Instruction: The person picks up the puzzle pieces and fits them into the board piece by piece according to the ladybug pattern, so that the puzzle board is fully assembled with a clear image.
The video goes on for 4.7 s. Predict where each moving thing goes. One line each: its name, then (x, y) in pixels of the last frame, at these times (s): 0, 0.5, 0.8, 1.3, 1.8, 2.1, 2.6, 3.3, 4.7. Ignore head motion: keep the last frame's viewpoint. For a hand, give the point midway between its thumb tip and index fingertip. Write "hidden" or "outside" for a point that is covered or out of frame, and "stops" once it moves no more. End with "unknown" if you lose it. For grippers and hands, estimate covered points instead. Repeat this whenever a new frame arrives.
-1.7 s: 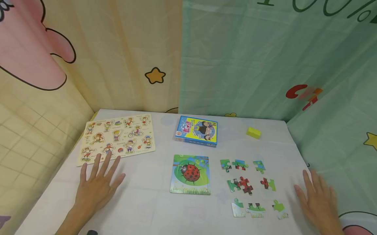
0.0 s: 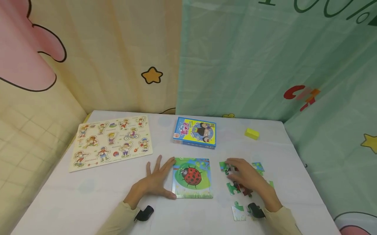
green and blue corner puzzle piece: (224, 167) (225, 167) (225, 168) (212, 166) (189, 166) (181, 164) stops
right hand: (226, 170) (222, 169) (222, 170) (209, 170) (187, 170) (181, 170) (178, 171) (181, 169) (232, 170)

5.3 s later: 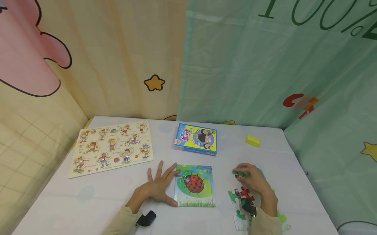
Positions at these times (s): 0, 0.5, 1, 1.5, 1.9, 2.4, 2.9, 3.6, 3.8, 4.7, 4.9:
blue, green and red edge puzzle piece: (240, 174) (234, 169) (213, 167) (196, 168) stops
right hand: (235, 176) (229, 170) (209, 169) (190, 176) (188, 177) (188, 177) (194, 172) (236, 174) (247, 176) (257, 176) (256, 176)

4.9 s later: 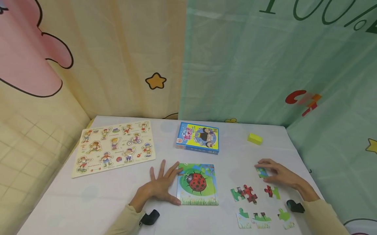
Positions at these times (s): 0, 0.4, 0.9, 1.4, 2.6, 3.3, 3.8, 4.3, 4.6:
ladybug puzzle board: (197, 184) (197, 184) (197, 184) (197, 184) (197, 184) (197, 184) (199, 174) (200, 168) (200, 168)
sky blue corner puzzle piece: (262, 172) (262, 172) (263, 173) (258, 171) (208, 169) (207, 168) (208, 160) (210, 155) (210, 156)
right hand: (259, 174) (259, 175) (260, 175) (255, 169) (202, 172) (202, 172) (203, 164) stops

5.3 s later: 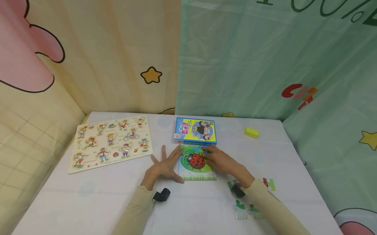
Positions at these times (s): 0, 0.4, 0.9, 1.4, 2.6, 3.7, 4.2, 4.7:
green and black edge puzzle piece: (231, 185) (231, 185) (231, 185) (234, 186) (227, 180) (186, 162) stops
right hand: (202, 158) (210, 159) (225, 175) (231, 188) (222, 182) (180, 164) (180, 164) (183, 160)

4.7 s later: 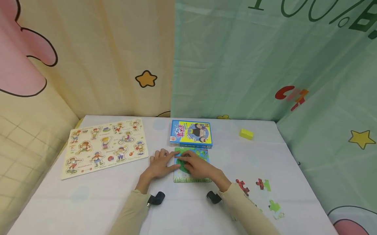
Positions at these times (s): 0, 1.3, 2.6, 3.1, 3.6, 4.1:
red spotted puzzle piece: (242, 187) (241, 187) (220, 166) (195, 159) (191, 161) (191, 162)
right hand: (180, 163) (238, 188) (215, 163) (190, 157) (187, 159) (186, 163)

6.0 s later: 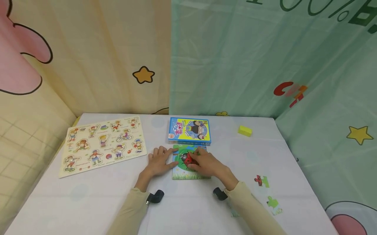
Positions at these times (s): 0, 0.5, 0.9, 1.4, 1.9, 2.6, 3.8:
red and green edge puzzle piece: (262, 181) (262, 181) (262, 181) (262, 181) (261, 182) (236, 172) (201, 161)
right hand: (187, 161) (210, 166) (238, 174) (256, 183) (256, 185) (230, 175) (197, 166)

